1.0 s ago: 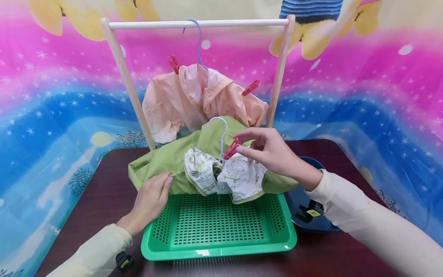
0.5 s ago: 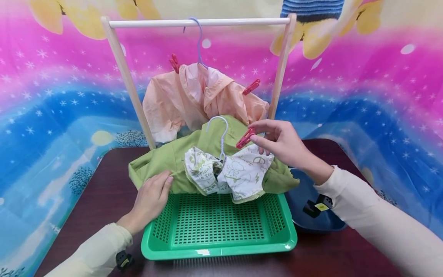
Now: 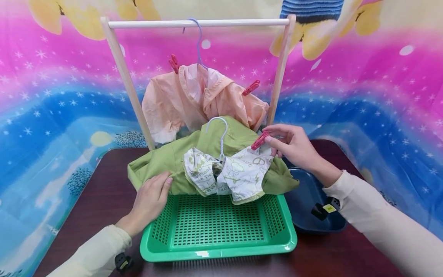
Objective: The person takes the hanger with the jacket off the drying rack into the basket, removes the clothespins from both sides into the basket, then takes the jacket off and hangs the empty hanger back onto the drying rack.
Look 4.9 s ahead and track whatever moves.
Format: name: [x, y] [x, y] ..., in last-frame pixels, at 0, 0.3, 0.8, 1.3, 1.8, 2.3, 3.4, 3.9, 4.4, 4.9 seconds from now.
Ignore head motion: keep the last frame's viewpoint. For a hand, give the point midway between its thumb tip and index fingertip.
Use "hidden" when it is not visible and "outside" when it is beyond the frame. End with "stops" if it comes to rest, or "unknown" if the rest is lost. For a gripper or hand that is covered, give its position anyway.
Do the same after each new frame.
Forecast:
red clothespin: [260, 141] [265, 140] [274, 141] [283, 144] [291, 147] [295, 156] [300, 173] stops
right hand: [267, 135] [272, 134] [282, 134] [291, 138] [299, 144] [303, 154] [309, 174] [306, 171] [305, 169] [303, 166]

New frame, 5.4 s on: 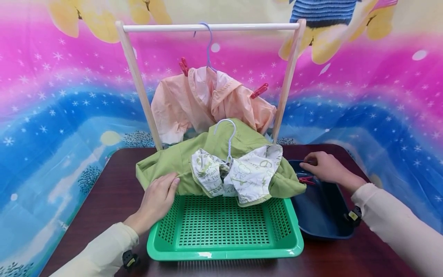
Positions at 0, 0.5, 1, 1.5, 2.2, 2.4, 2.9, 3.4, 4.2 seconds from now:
green jacket with patterned lining: [217, 164] [217, 164] [217, 165] [216, 165] [215, 165] [216, 164] [216, 160] [215, 157] [217, 155]
white wire hanger: [229, 157] [229, 157] [230, 157] [230, 157] [230, 157] [231, 156] [232, 151] [231, 145] [224, 140]
left hand: [180, 182] [180, 182] [180, 181] [180, 181] [183, 184] [185, 180] [185, 173] [184, 169] [172, 166]
right hand: [303, 165] [298, 159] [290, 158] [276, 164] [258, 174] [257, 173] [254, 162] [245, 153] [268, 141]

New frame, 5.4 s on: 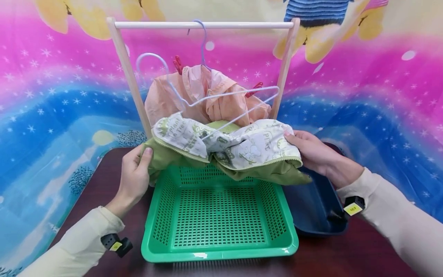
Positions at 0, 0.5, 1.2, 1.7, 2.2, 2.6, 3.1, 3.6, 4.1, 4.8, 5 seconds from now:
green jacket with patterned lining: [220, 150] [213, 148] [222, 166] [222, 165] [223, 166] [223, 167] [223, 168] [224, 169] [222, 170] stops
white wire hanger: [197, 108] [201, 111] [216, 128] [219, 129] [223, 139] [225, 143] [225, 145] [225, 148] [228, 143] [250, 132] [259, 117]
left hand: [152, 156] [158, 154] [163, 162] [166, 164] [170, 166] [171, 167] [169, 167] [181, 140] [188, 145] [151, 146] [150, 132]
right hand: [281, 134] [254, 139] [255, 200] [253, 201] [251, 197] [266, 156] [272, 144] [269, 165] [271, 163] [290, 156] [296, 150]

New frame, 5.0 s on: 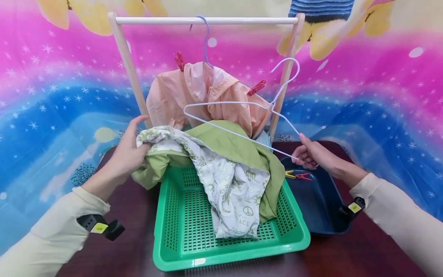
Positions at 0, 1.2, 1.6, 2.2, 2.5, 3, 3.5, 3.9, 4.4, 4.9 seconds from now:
green jacket with patterned lining: [221, 168] [217, 177] stops
white wire hanger: [262, 115] [254, 110] [251, 110] [246, 113] [242, 113] [229, 107] [221, 101] [204, 93] [185, 76] [176, 67]
left hand: [151, 130] [210, 209] [214, 210] unknown
right hand: [299, 149] [290, 146] [289, 147] [284, 148] [280, 147] [271, 139] [264, 129] [252, 119] [234, 103] [221, 92]

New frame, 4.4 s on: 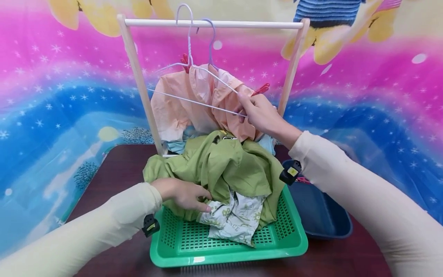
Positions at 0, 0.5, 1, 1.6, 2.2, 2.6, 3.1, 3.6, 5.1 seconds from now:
white wire hanger: [191, 78] [182, 68] [176, 82] stops
left hand: [214, 206] [214, 206] [214, 206] [212, 191] [215, 155] [215, 146] [207, 146] [211, 150] [219, 139]
right hand: [239, 105] [226, 94] [216, 105] [225, 118] [243, 129] [252, 142] [252, 150] [255, 158] [253, 149]

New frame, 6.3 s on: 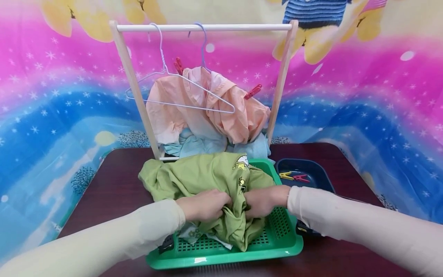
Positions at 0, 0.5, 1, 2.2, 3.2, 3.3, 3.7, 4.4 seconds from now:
green jacket with patterned lining: [215, 192] [214, 194] [213, 194] [215, 196] [215, 196] [215, 196] [215, 191] [222, 202]
left hand: [226, 213] [226, 215] [226, 216] [213, 164] [176, 161] [177, 161] [188, 140] [222, 183]
right hand: [241, 218] [248, 228] [246, 232] [253, 167] [244, 168] [244, 168] [245, 169] [243, 177]

